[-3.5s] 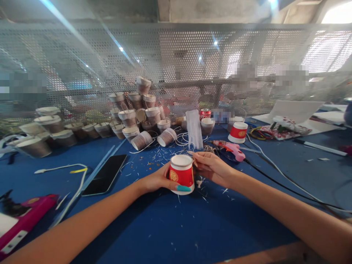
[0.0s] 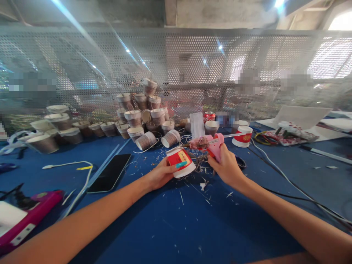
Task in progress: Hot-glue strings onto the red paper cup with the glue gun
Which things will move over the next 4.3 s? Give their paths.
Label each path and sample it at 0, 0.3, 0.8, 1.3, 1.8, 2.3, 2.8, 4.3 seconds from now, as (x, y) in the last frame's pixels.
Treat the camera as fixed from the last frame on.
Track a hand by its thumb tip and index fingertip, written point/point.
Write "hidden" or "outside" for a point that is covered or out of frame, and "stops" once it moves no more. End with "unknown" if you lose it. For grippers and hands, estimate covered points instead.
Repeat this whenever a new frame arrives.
red and white paper cup: (180, 163) (181, 163) (180, 163) (181, 164) (181, 164) (183, 165) (184, 166) (187, 173)
pink hot glue gun: (212, 144) (212, 144) (213, 145) (228, 143) (239, 153) stops
thin grey-brown string: hidden hidden hidden hidden hidden (194, 162) (197, 157) (199, 156)
left hand: (180, 168)/(185, 155) (180, 168)/(186, 157) (180, 169)/(187, 157) (181, 171)/(187, 156) (181, 172)/(188, 157) (186, 172)/(191, 160) (187, 173)/(191, 162) (187, 182)/(193, 166)
right hand: (210, 155)/(218, 154) (209, 155)/(218, 154) (210, 155)/(217, 154) (227, 148)/(234, 144) (224, 141)/(231, 138) (198, 167)/(196, 162) (209, 162)/(206, 169) (201, 151)/(204, 161)

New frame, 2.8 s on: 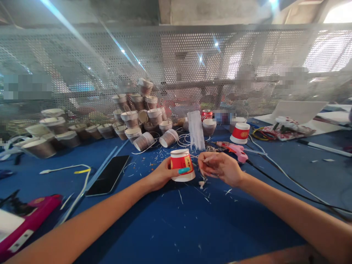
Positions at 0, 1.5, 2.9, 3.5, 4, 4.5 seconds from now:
red and white paper cup: (182, 165) (185, 172) (184, 171) (181, 173) (181, 172) (184, 170)
left hand: (185, 172)/(189, 161) (185, 181)/(192, 164) (180, 176)/(190, 163) (182, 180)/(189, 167) (180, 179)/(189, 165) (182, 177)/(189, 162)
right hand: (207, 160)/(204, 167) (198, 150)/(201, 160) (197, 151)/(200, 161) stops

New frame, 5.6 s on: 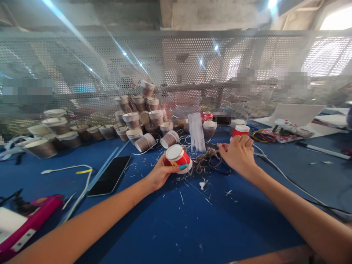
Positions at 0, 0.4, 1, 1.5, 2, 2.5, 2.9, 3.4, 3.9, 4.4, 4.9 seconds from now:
pink hot glue gun: (224, 147) (222, 144) (219, 140) (215, 141) (207, 145) (207, 146) (208, 145) (208, 145) (208, 145) (224, 142) (223, 149)
left hand: (182, 169)/(180, 149) (180, 167)/(181, 153) stops

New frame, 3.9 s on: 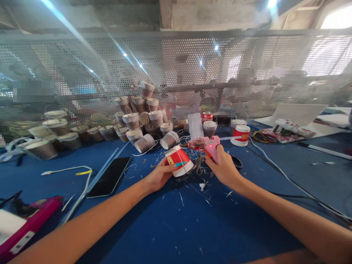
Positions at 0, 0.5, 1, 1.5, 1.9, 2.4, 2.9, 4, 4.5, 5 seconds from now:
red and white paper cup: (179, 161) (179, 162) (180, 163) (182, 166) (185, 168) (184, 169) (185, 169) (188, 175) (188, 175) (183, 174)
pink hot glue gun: (208, 146) (224, 143) (223, 150) (230, 152) stops
thin grey-brown string: (182, 161) (182, 160) (183, 160) (191, 164) (195, 163) (195, 161) (196, 156) (197, 158) (197, 158) (194, 158)
left hand: (180, 166)/(183, 156) (180, 167)/(182, 155) (181, 169)/(181, 156) (188, 175)/(183, 156) (189, 179)/(186, 158) (188, 179)/(186, 158) (187, 179)/(188, 160) (187, 184)/(192, 164) (185, 183)/(193, 166) (185, 181)/(190, 167)
right hand: (208, 156)/(214, 155) (219, 149)/(226, 147) (215, 146)/(220, 143) (195, 170)/(196, 164) (201, 166)/(196, 171) (202, 158)/(198, 169) (203, 150)/(210, 163) (199, 154)/(205, 163) (197, 154)/(203, 164) (197, 153)/(202, 164)

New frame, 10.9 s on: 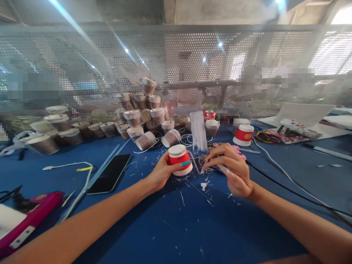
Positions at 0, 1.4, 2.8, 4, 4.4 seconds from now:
pink hot glue gun: (238, 151) (227, 134) (209, 148) stops
thin grey-brown string: (194, 162) (183, 158) hidden hidden hidden
left hand: (185, 165)/(182, 150) (179, 167)/(185, 154) stops
right hand: (224, 173)/(206, 169) (218, 141)/(227, 145) (204, 159)/(214, 159) stops

